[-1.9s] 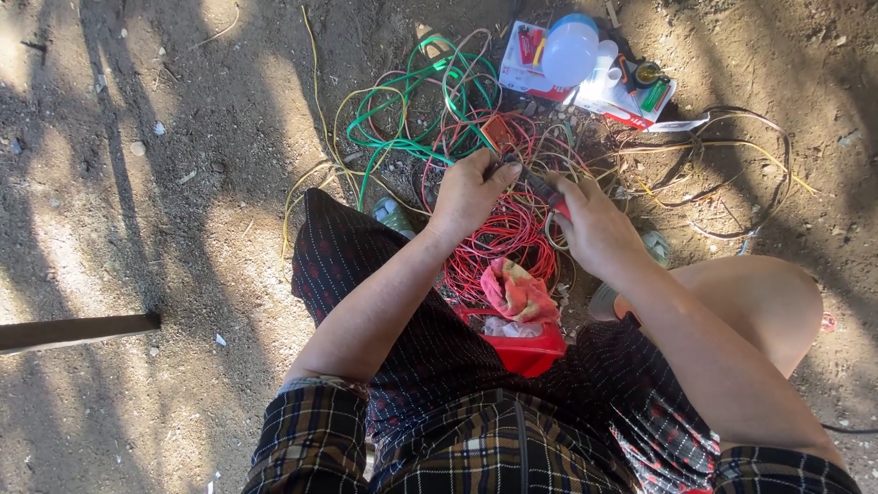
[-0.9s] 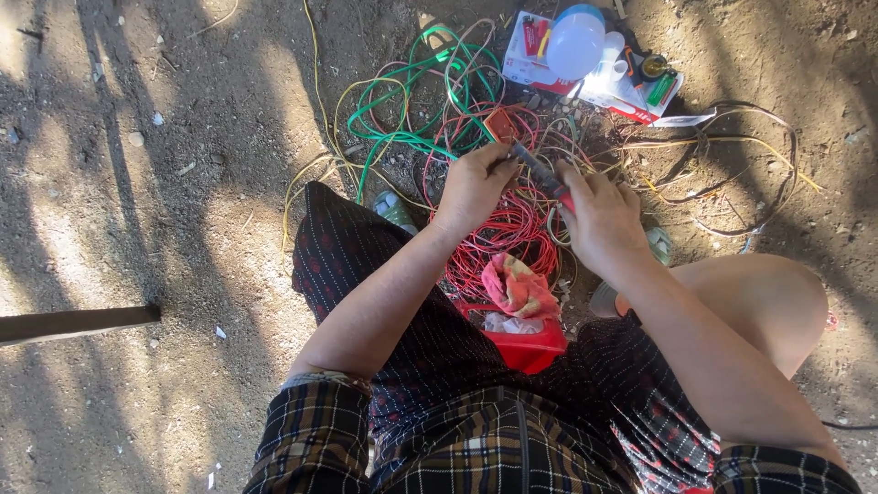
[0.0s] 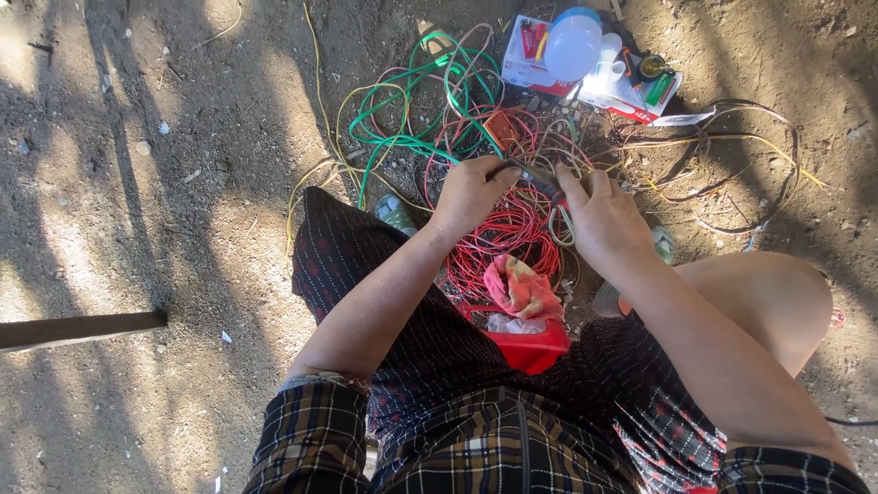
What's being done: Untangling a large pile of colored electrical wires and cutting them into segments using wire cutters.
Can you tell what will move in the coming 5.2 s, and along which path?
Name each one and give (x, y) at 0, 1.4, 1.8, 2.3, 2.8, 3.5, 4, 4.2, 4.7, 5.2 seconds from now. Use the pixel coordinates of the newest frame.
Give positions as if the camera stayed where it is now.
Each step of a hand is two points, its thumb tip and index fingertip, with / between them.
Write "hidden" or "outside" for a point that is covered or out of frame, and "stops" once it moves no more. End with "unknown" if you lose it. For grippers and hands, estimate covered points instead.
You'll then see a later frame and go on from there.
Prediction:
red-handled wire cutters: (543, 184) (544, 176) (542, 181) (542, 178) (541, 182) (545, 179) (553, 169) (557, 168) (547, 173) (542, 179)
left hand: (516, 174)/(516, 174) (522, 167)/(518, 163) (516, 168)/(520, 167) (520, 165)/(517, 166) (511, 173)/(514, 168) (514, 177)/(517, 171) (510, 169)/(511, 160) stops
right hand: (581, 211)/(558, 172) (576, 208)/(561, 164) (561, 211)/(556, 167) (559, 210)/(558, 169) (552, 219)/(554, 180) (555, 215)/(555, 177) (553, 216)/(558, 177) (558, 216)/(561, 176) (552, 217)/(556, 178) (547, 219)/(549, 181)

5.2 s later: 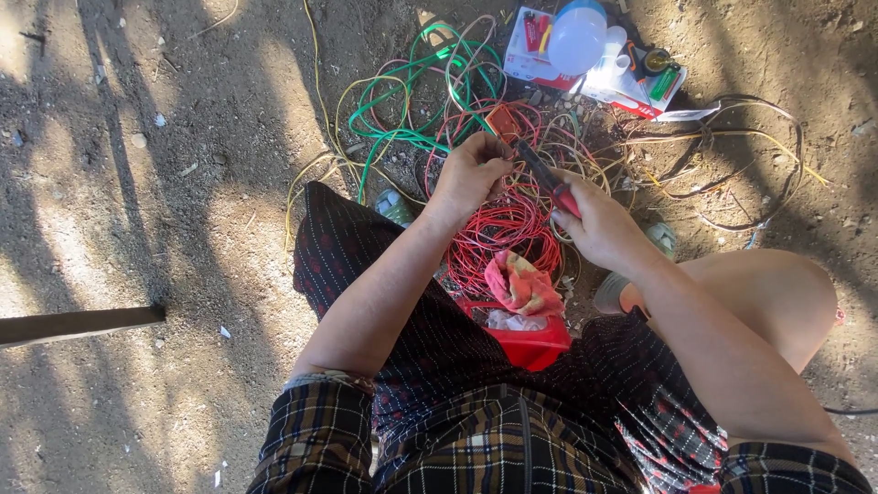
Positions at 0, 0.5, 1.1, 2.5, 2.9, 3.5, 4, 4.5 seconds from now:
right hand: (552, 217)/(554, 179) (549, 218)/(551, 178) (547, 221)/(549, 185) (550, 219)/(553, 177) (571, 200)/(565, 159) (552, 214)/(552, 172) (571, 204)/(558, 162) (561, 209)/(558, 170)

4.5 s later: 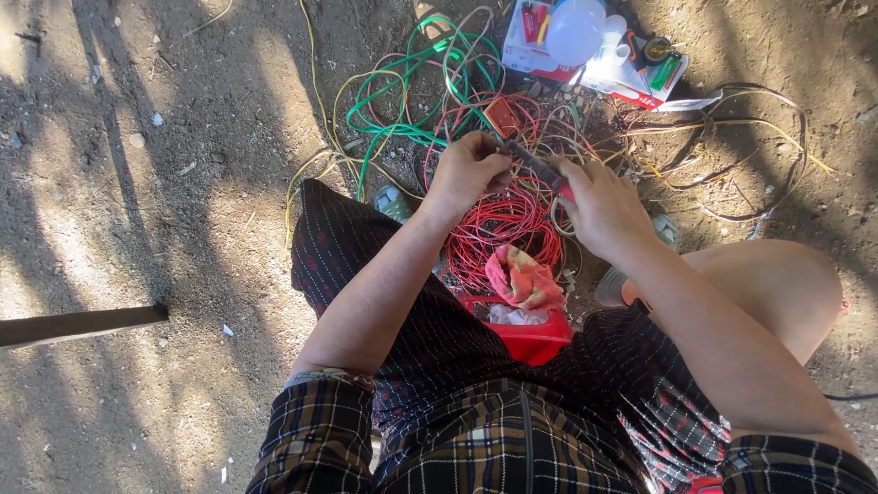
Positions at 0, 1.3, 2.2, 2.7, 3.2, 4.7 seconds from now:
red-handled wire cutters: (543, 170) (540, 175) (537, 174) (549, 170) (545, 165) (566, 157)
left hand: (506, 160)/(507, 151) (501, 160)/(511, 159) (501, 161)/(507, 161) (513, 159)/(518, 163) (505, 148)/(513, 151) (626, 339)/(638, 314)
right hand: (561, 203)/(557, 164) (547, 208)/(545, 164) (555, 204)/(549, 168) (561, 203)/(556, 160) (553, 204)/(552, 169) (580, 195)/(575, 157)

